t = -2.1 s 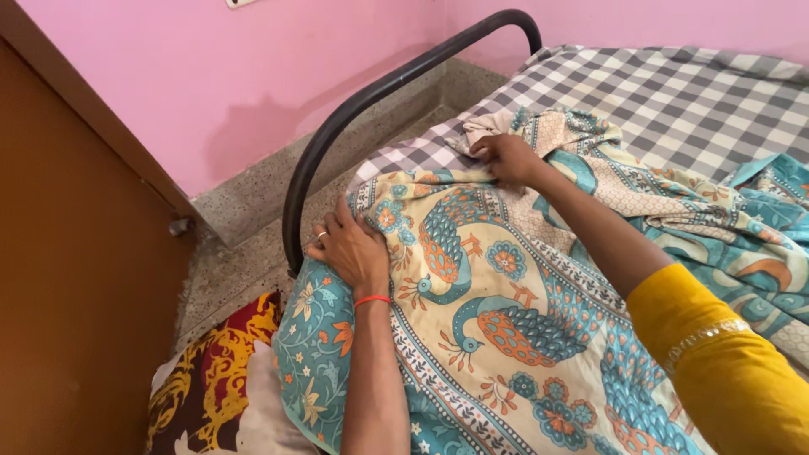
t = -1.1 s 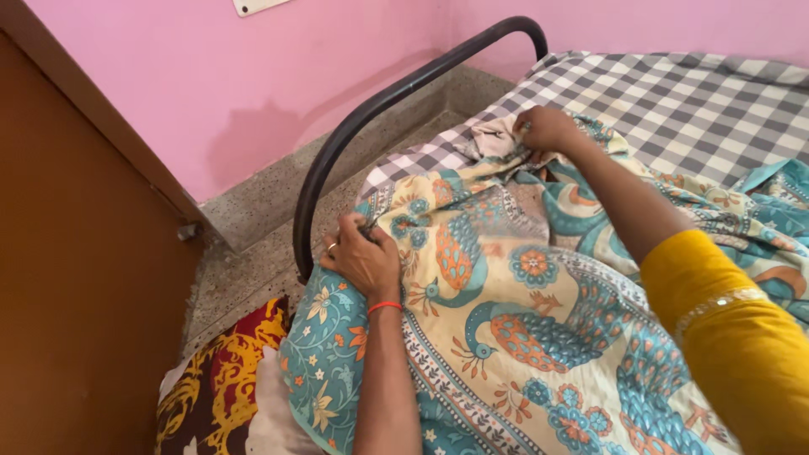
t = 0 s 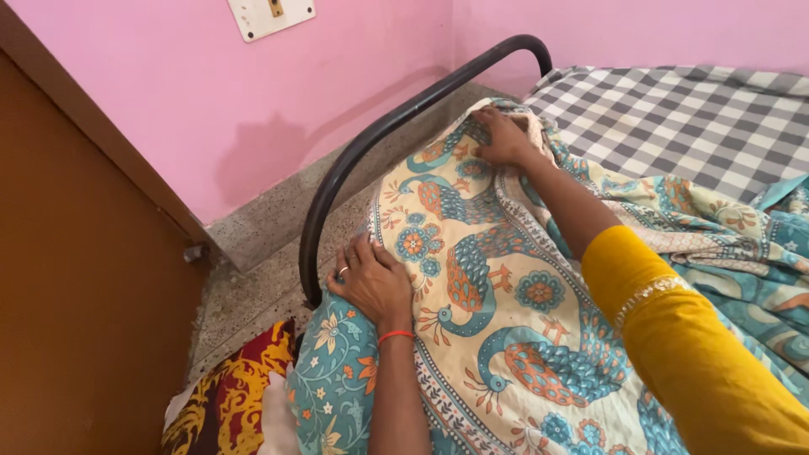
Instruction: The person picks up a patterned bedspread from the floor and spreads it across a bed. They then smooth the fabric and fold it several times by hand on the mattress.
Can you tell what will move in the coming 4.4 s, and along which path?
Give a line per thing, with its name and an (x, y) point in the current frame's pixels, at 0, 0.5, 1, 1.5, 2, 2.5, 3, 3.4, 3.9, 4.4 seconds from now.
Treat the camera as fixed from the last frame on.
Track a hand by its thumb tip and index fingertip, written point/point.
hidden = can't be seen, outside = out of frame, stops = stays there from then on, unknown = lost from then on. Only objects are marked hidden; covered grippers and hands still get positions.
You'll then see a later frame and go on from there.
teal and cream peacock-print bedspread: (537, 291) (549, 304) (593, 301) (641, 331) (653, 347) (659, 354) (657, 337) (675, 346) (661, 352) (646, 326)
left hand: (377, 246)/(368, 234) (375, 244)/(362, 238) (358, 254)/(334, 257) (321, 273)/(308, 287) (326, 283)/(311, 295) (326, 290)/(312, 285) (358, 272)/(351, 253) (426, 261)/(401, 241) (534, 244)/(521, 237) (566, 229)/(543, 215)
right hand: (477, 151)/(474, 111) (449, 173)/(437, 157) (425, 269)/(421, 241) outside outside outside (465, 311)/(457, 293) (495, 381)/(472, 342) (622, 258)/(614, 250) (670, 255)/(674, 260)

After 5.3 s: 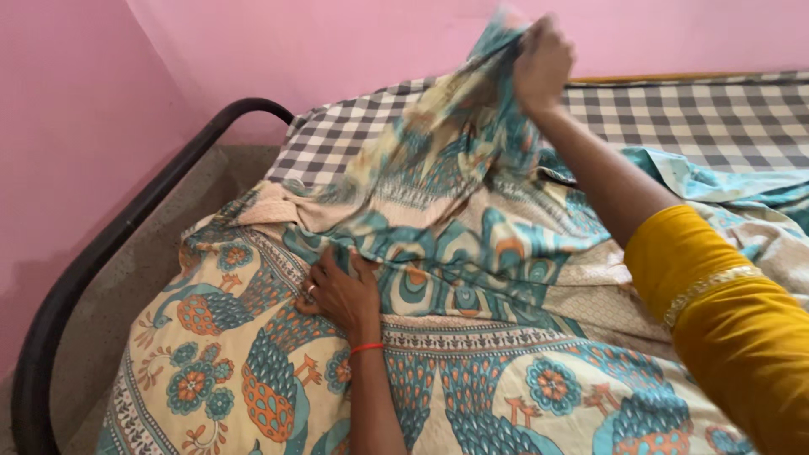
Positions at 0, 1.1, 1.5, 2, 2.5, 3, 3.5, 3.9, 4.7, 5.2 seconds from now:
teal and cream peacock-print bedspread: (449, 265) (408, 233) (424, 271) (426, 264) (405, 253) (403, 254) (420, 265) (444, 271) (460, 265) (476, 273)
left hand: (356, 254)/(330, 247) (351, 251)/(326, 244) (392, 263)/(373, 241) (342, 212)/(322, 190) (311, 189)/(301, 184) (320, 189)/(298, 166) (293, 225)/(273, 210) (365, 245)/(349, 236) (504, 260)/(481, 245) (508, 257)/(483, 244)
right hand: (512, 53)/(515, 56) (372, 39)/outside (407, 237)/(398, 213) (427, 121)/(427, 102) (376, 178)/(380, 173) (351, 162)/(343, 138) (394, 194)/(387, 177) (427, 229)/(425, 208) (532, 273)/(529, 252) (538, 272)/(535, 255)

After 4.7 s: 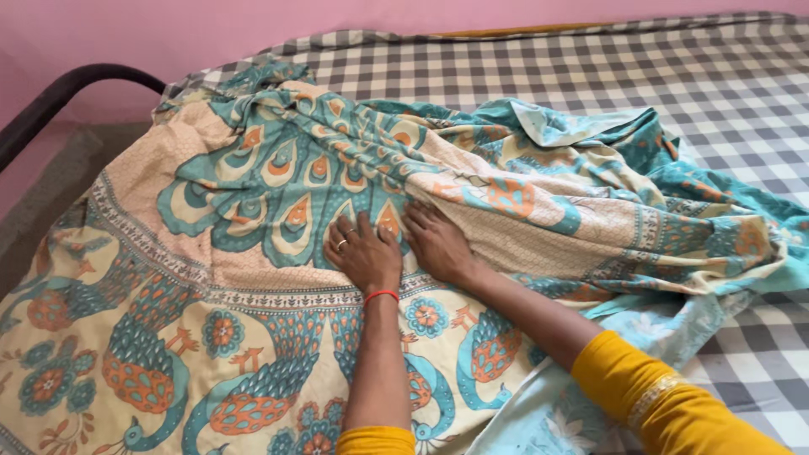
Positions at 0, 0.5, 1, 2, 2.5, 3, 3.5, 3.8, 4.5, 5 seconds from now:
teal and cream peacock-print bedspread: (341, 234) (356, 240) (343, 234) (392, 207) (379, 221) (379, 279) (372, 301) (382, 279) (402, 298) (439, 315)
left hand: (382, 225)/(360, 213) (385, 221)/(362, 211) (378, 213)/(355, 205) (399, 211)/(397, 211) (406, 204)/(402, 198) (525, 313)/(504, 302) (605, 409)/(584, 382) (621, 392)/(591, 366) outside outside
right hand: (406, 233)/(404, 214) (411, 231)/(408, 217) (406, 226)/(402, 211) (409, 241)/(400, 210) (420, 231)/(414, 201) (472, 291)/(455, 270) (486, 301)/(467, 288) (590, 278)/(581, 283) (769, 357)/(772, 352) (778, 384)/(773, 371)

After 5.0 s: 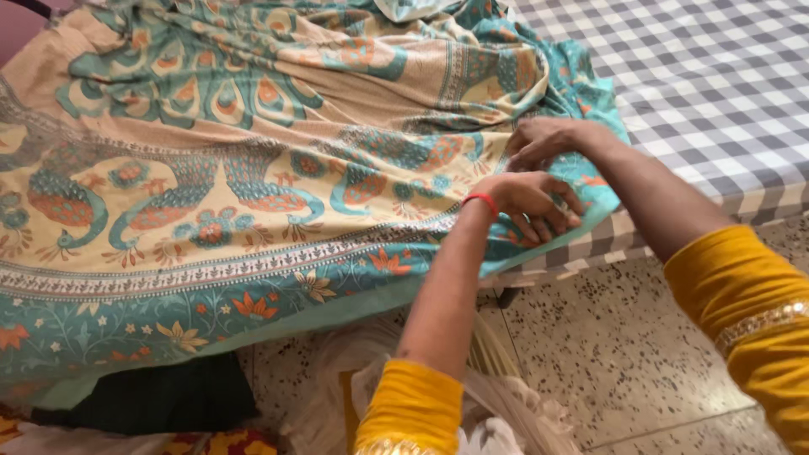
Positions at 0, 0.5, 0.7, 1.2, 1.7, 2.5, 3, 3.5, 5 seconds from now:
teal and cream peacock-print bedspread: (284, 152) (285, 159) (287, 156) (319, 144) (334, 159) (338, 169) (345, 164) (344, 160) (321, 154)
left hand: (566, 220)/(569, 217) (452, 205)/(432, 206) (452, 224)/(434, 223) (514, 160)/(505, 155) (536, 210)/(539, 212) (520, 174)/(517, 172) (480, 101)/(472, 75) (423, 123)/(431, 112) (366, 110)/(359, 107)
right hand: (526, 170)/(531, 168) (492, 186)/(505, 193) (498, 198)/(511, 204) (531, 133)/(541, 117) (602, 155)/(605, 156) (578, 129)/(577, 128) (533, 87)/(532, 77) (606, 73)/(614, 74) (421, 37)/(418, 35)

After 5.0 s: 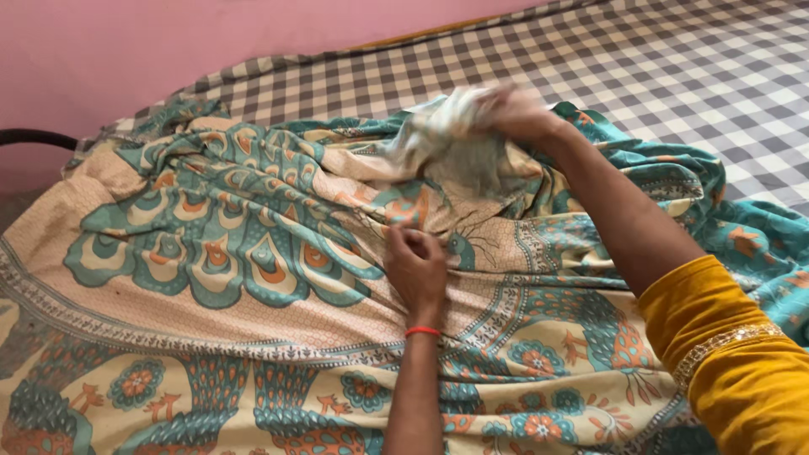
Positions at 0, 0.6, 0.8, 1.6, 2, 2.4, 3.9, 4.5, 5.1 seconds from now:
teal and cream peacock-print bedspread: (367, 284) (359, 277) (352, 257) (379, 256) (366, 188) (357, 195) (433, 200) (452, 218) (454, 218)
left hand: (426, 233)/(416, 226) (426, 226)/(415, 207) (420, 232)/(407, 216) (357, 160)/(343, 144) (301, 51)/(289, 37) (348, 121)/(338, 106) (524, 129)/(517, 119) (580, 179)/(569, 162) (597, 175)/(580, 163)
right hand: (490, 136)/(484, 132) (451, 157)/(453, 152) outside (483, 150)/(486, 137) outside (429, 133)/(423, 128) (560, 130)/(555, 129) (627, 166)/(644, 151) (709, 102)/(708, 96)

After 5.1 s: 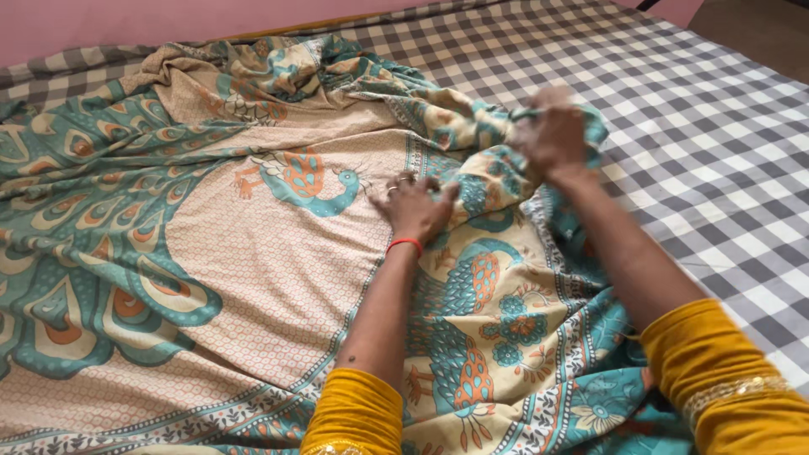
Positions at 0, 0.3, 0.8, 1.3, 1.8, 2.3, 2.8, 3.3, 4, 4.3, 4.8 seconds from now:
teal and cream peacock-print bedspread: (310, 240) (307, 238) (327, 242) (317, 253) (290, 250) (267, 237) (271, 245) (286, 246) (272, 240) stops
left hand: (443, 191)/(429, 180) (421, 182)/(420, 186) (448, 196)/(434, 169) (419, 218)/(396, 196) (338, 208)/(327, 199) (303, 194)/(294, 194) (332, 207)/(330, 207) (324, 213)/(314, 208) (329, 211)/(320, 194) (326, 212)/(308, 185) (320, 208)/(301, 194)
right hand: (535, 121)/(534, 116) (498, 190)/(496, 168) (514, 210)/(521, 210) (473, 217)/(470, 198) (430, 163)/(448, 129) (441, 114)/(444, 117) (374, 185)/(387, 186) (438, 150)/(443, 152) (394, 125)/(406, 111) (483, 88)/(498, 77) (394, 114)/(414, 79)

